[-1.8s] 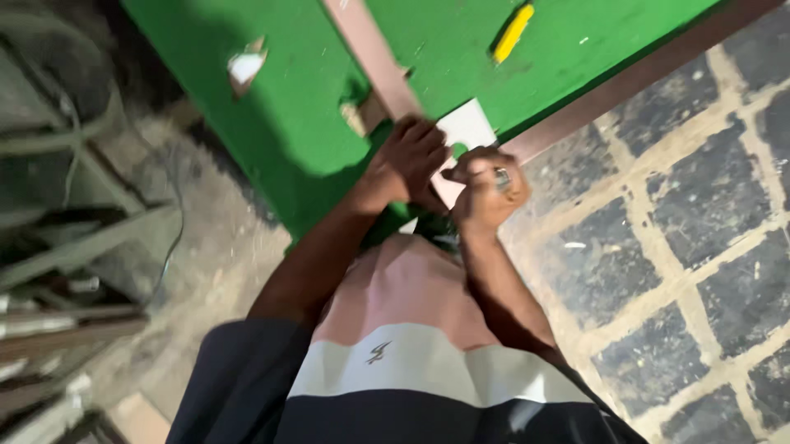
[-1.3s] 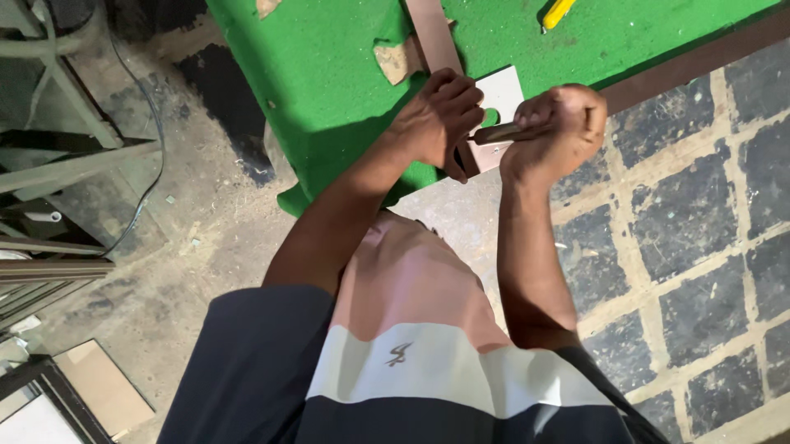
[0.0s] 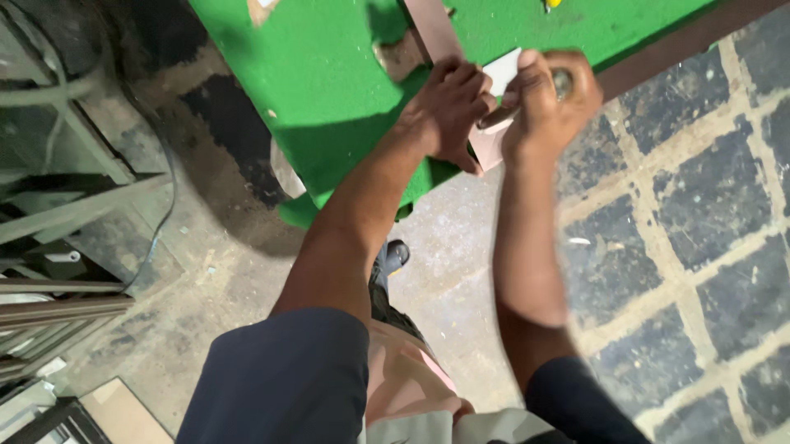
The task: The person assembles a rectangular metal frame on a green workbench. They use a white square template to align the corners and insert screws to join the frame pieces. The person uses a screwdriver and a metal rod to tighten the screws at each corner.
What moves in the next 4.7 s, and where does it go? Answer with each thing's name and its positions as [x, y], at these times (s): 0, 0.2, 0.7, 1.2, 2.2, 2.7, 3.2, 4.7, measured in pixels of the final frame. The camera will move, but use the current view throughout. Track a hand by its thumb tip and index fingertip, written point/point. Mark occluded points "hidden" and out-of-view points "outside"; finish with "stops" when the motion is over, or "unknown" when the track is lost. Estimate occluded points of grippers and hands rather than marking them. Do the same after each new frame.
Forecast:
silver metal rod driver: [523, 101] [526, 104] [526, 88] [511, 69] [516, 93] [496, 92] [510, 93] [517, 92]
left hand: [474, 170]/[487, 100] [468, 167]/[478, 108] [463, 167]/[482, 84] [463, 162]/[494, 82] [464, 136]/[481, 85] [456, 162]/[480, 103] [462, 158]/[480, 89] [462, 146]/[485, 84]
right hand: [531, 65]/[529, 79] [531, 84]/[529, 67] [492, 80]/[513, 79] [502, 73]/[499, 48] [509, 70]/[513, 60] [461, 99]/[465, 94] [490, 110]/[480, 102] [512, 72]/[512, 77]

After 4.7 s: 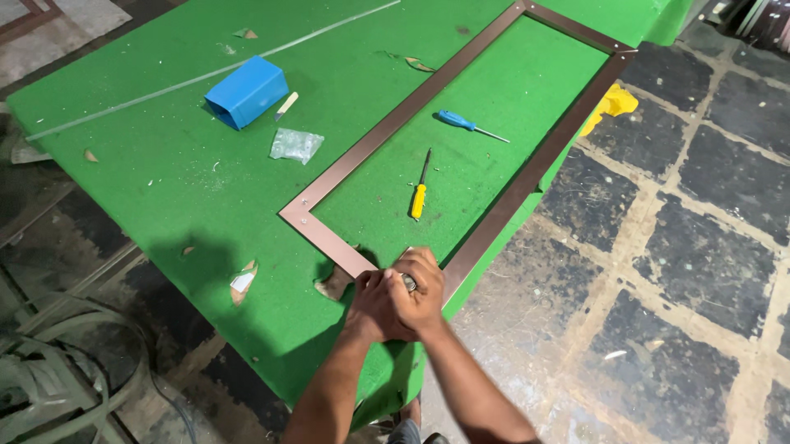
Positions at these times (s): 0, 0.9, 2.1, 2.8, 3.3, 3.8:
silver metal rod driver: [407, 284] [403, 297] [416, 291] [409, 293] [514, 325] hidden
left hand: [413, 327]/[408, 277] [424, 346]/[406, 290] [425, 346]/[409, 294] [424, 346]/[407, 292] [426, 351]/[411, 297] [429, 352]/[409, 298]
right hand: [397, 275]/[400, 277] [409, 279]/[410, 283] [439, 256]/[435, 265] [420, 272]/[422, 279] [512, 322]/[515, 320] [455, 243]/[441, 236]

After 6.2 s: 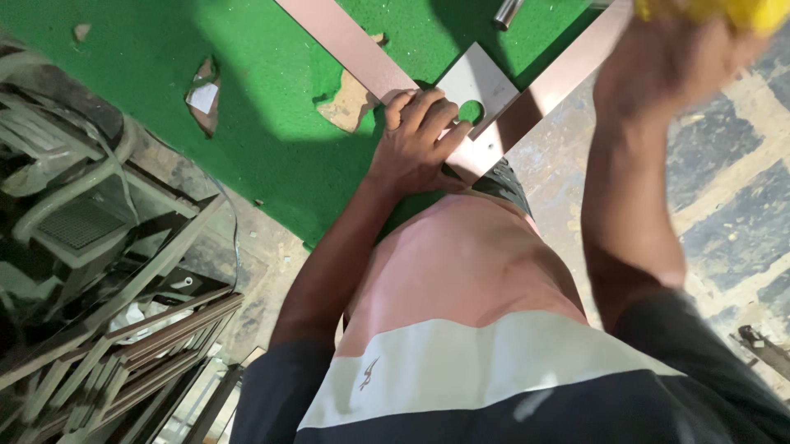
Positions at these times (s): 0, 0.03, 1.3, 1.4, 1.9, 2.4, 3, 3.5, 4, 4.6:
yellow-handled screwdriver: [708, 39] [713, 40] [467, 153] [472, 155] [608, 178] [500, 171] [495, 175] [519, 116] [562, 14] [523, 29]
left hand: [479, 190]/[462, 124] [478, 191]/[467, 126] [466, 171]/[472, 135] [465, 170]/[467, 139] [463, 182]/[470, 144] [467, 183]/[469, 144] [475, 186]/[462, 125] [466, 184]/[464, 123] stops

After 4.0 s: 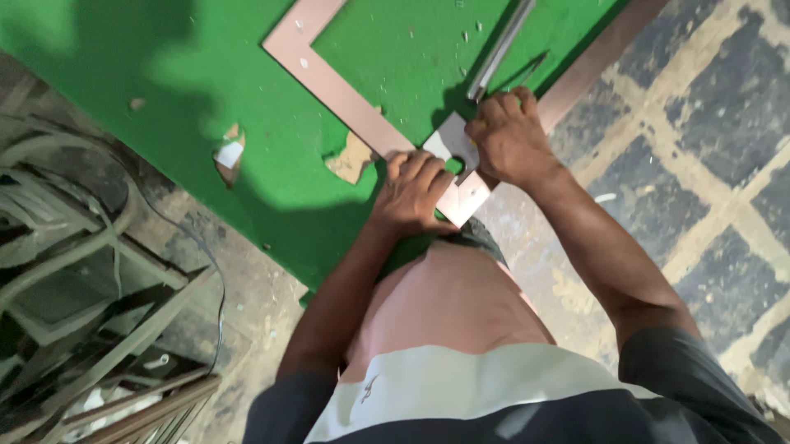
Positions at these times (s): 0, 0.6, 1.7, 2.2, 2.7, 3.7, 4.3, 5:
silver metal rod driver: [502, 47] [502, 47] [502, 47] [502, 47] [502, 47] [526, 40] [625, 148] [566, 220]
yellow-handled screwdriver: [513, 84] [491, 89] stops
left hand: [458, 230]/[449, 177] [455, 227]/[450, 176] [454, 227]/[448, 174] [454, 226]/[448, 175] [454, 225]/[447, 171] [452, 220]/[446, 169] [450, 220]/[450, 171] [451, 222]/[458, 190]
right hand: [480, 146]/[475, 132] outside [469, 195]/[473, 195] [467, 195]/[474, 194] [451, 130]/[450, 111] [466, 58]/[459, 43] [549, 133]/[632, 103] [553, 218]/[621, 210]

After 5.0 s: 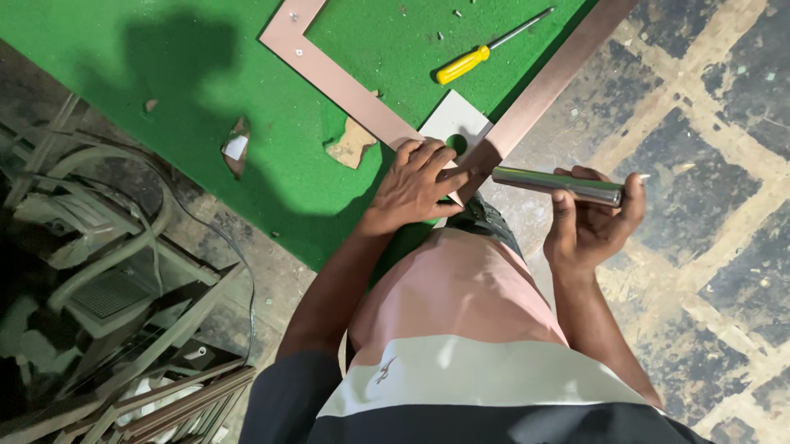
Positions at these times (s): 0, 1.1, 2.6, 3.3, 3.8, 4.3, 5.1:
silver metal rod driver: [557, 186] [550, 163] [528, 158] [505, 167] [527, 163] [519, 170] [531, 180]
left hand: [458, 206]/[464, 173] [459, 208]/[462, 175] [459, 197]/[457, 147] [460, 191]/[461, 148] [457, 195]/[461, 151] [461, 194]/[458, 155] [455, 196]/[458, 158]
right hand: [562, 194]/[635, 181] [560, 161]/[615, 135] [523, 130]/[531, 122] [494, 136]/[489, 114] [504, 114]/[505, 116] [509, 138]/[509, 120] [500, 147]/[494, 127]

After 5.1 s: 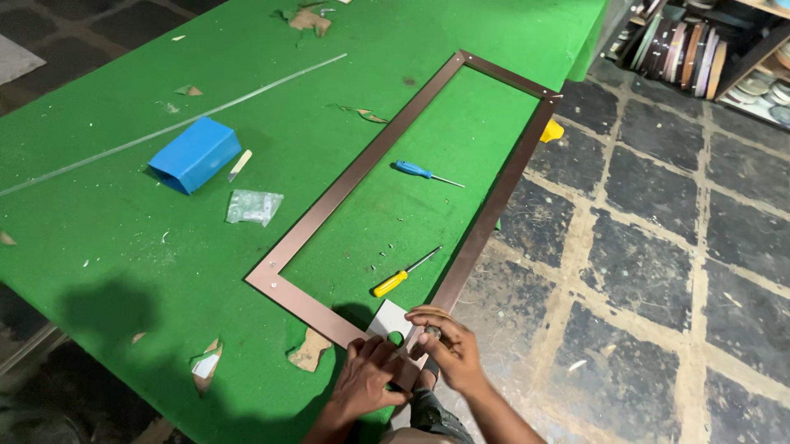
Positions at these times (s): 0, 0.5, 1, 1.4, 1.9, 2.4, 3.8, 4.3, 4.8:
small metal screw: hidden hidden hidden hidden [405, 359] [398, 355] [387, 354] [395, 357] [399, 357]
right hand: [424, 338]/[418, 325] [428, 323]/[430, 326] [430, 336]/[430, 322] [420, 322]/[427, 322] [445, 336]/[447, 320] [443, 326]/[446, 328] [439, 326]/[428, 317] [434, 351]/[447, 333] [453, 312]/[457, 323]

